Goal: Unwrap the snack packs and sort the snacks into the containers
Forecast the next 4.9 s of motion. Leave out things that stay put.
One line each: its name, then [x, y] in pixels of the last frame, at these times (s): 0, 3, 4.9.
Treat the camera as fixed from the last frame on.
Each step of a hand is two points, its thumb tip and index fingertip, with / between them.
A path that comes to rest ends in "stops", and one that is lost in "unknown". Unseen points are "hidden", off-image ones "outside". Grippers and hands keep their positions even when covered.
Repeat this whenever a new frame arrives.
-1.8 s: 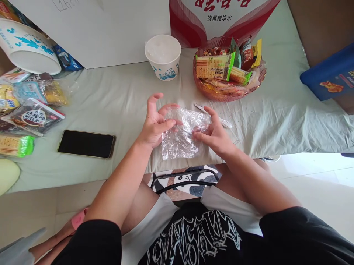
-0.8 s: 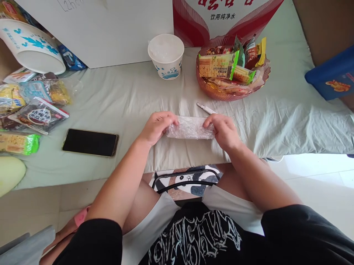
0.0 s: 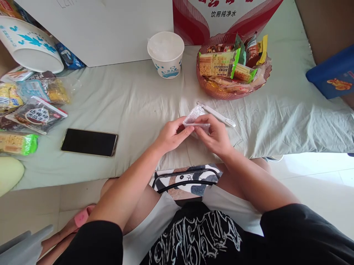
clear plastic wrap: [49, 90] [49, 90] [63, 93]
light blue snack packet: [32, 90] [32, 90] [68, 92]
yellow snack packet: [58, 91] [58, 91] [96, 93]
left hand: [197, 127]/[193, 129] [172, 122]/[178, 107] [182, 136]/[186, 137]
right hand: [193, 127]/[195, 124] [131, 53]/[148, 63] [92, 96]/[74, 85]

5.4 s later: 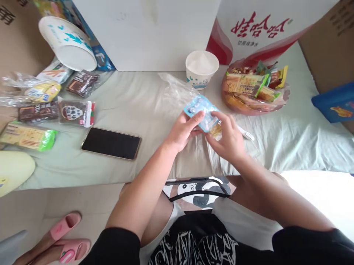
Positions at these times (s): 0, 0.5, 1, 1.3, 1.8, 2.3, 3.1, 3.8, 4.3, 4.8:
clear plastic wrap: [185, 99] [202, 128] [201, 114] [206, 114] [226, 114] [223, 133] [209, 121] [204, 115] [190, 105] [214, 133]
light blue snack packet: [200, 113] [203, 121] [207, 125] [211, 131] [221, 131] [218, 129] [208, 118] [202, 113] [185, 103] [205, 127]
yellow snack packet: [216, 130] [209, 142] [208, 147] [207, 150] [207, 144] [208, 140] [210, 136] [203, 130] [197, 118] [213, 138]
white utility knife: [242, 132] [242, 132] [242, 132] [242, 132] [242, 132] [242, 132] [234, 128] [224, 123] [216, 129] [233, 123]
left hand: [206, 111]/[202, 112] [208, 118]/[205, 120] [217, 130]/[210, 123] [219, 133]/[210, 129] [222, 148]/[217, 120] [224, 140]/[216, 115] [212, 120]/[200, 122] [207, 118]/[189, 109] [191, 107]/[178, 100] [201, 115]/[190, 116]
right hand: [208, 133]/[211, 111] [212, 143]/[206, 130] [209, 146]/[206, 145] [209, 140]/[218, 116] [220, 136]/[219, 110] [219, 131]/[212, 123] [227, 134]/[219, 126] [231, 135]/[221, 136] [225, 138]/[221, 144] [240, 129]/[237, 127]

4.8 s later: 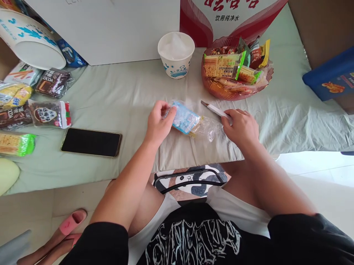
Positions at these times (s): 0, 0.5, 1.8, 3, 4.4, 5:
clear plastic wrap: [195, 124] [177, 120] [171, 119] [172, 120] [178, 131] [154, 95]
light blue snack packet: [184, 119] [187, 124] [182, 133] [185, 139] [269, 33] [249, 46]
yellow snack packet: [195, 130] [203, 120] [195, 117] [190, 124] hidden [284, 46]
left hand: [177, 106]/[169, 109] [164, 114]/[162, 105] [156, 98]/[154, 107] [147, 94]/[152, 104] [153, 91]/[152, 106] [151, 89]/[152, 107]
right hand: [224, 117]/[222, 115] [222, 116]/[218, 117] [199, 135]/[197, 131] [187, 138]/[191, 127] [257, 36]/[290, 37] [265, 54]/[293, 35]

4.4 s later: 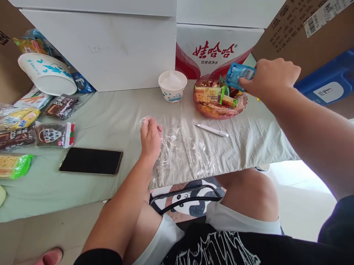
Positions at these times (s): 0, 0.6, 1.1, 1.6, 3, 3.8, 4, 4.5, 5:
clear plastic wrap: [177, 147] [156, 117] [161, 118] [160, 117] [174, 135] [179, 141] [177, 145] [182, 154] [176, 158]
light blue snack packet: [239, 76] [228, 83] stops
yellow snack packet: hidden [251, 85] [241, 93] [237, 97] stops
left hand: [155, 114]/[154, 126] [155, 113]/[154, 127] [156, 118]/[157, 127] [158, 116]/[157, 127] [146, 127]/[146, 135] [157, 147]/[159, 151] [149, 142]/[147, 151] [162, 148]/[159, 140] [151, 130]/[148, 135]
right hand: [232, 76]/[254, 78] [240, 87]/[256, 76] [233, 95]/[247, 82] [235, 77]/[239, 86] [197, 149]/[194, 151] [212, 140]/[211, 137] [212, 144]/[206, 145] [205, 135]/[207, 140] [200, 148]/[200, 142]

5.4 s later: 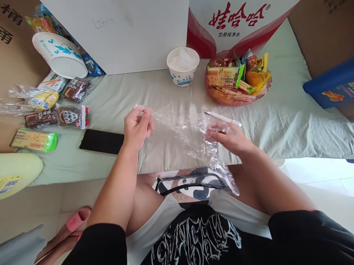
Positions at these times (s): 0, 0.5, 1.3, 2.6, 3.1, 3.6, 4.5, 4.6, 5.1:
clear plastic wrap: [183, 140] [196, 140] [206, 138] [203, 132] [204, 137] [196, 137] [199, 129] [197, 123] [206, 122]
left hand: [149, 106]/[150, 114] [166, 127]/[161, 119] [154, 116]/[148, 116] [183, 121]/[191, 114] [192, 128]/[191, 121] [187, 122]/[183, 117] [185, 124]/[182, 126] [183, 125]/[180, 118] [210, 127]/[207, 121]
right hand: [209, 131]/[211, 128] [224, 118]/[231, 122] [232, 121]/[237, 123] [201, 128]/[205, 128] [208, 126]/[207, 123] [205, 127]/[208, 111] [214, 117]/[214, 130] [209, 125]/[213, 123] [205, 131]/[205, 129]

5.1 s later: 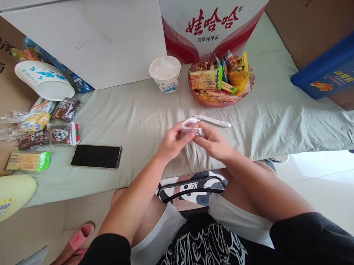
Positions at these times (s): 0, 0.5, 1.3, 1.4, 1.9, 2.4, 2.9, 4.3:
clear plastic wrap: [191, 128] [145, 56] hidden hidden hidden hidden hidden hidden
white paper cup with blue print: [165, 74] [165, 74] [168, 69] [174, 72] [234, 70] [270, 42] [277, 40] [243, 4]
pink glass bowl of snacks: [221, 82] [221, 82] [222, 76] [225, 75] [276, 46] [270, 10] [273, 3] hidden
left hand: [195, 133]/[194, 127] [142, 66]/[139, 61] [174, 86]/[171, 84] [178, 86]/[177, 85] [227, 86]/[229, 88] [247, 63]/[258, 56] [252, 58]/[263, 41] [150, 132]/[155, 121]
right hand: [190, 138]/[191, 136] [188, 125]/[186, 123] [210, 103]/[210, 105] [215, 101]/[215, 102] [261, 68]/[261, 69] [272, 12]/[265, 14] [259, 56]/[281, 33] [174, 90]/[158, 77]

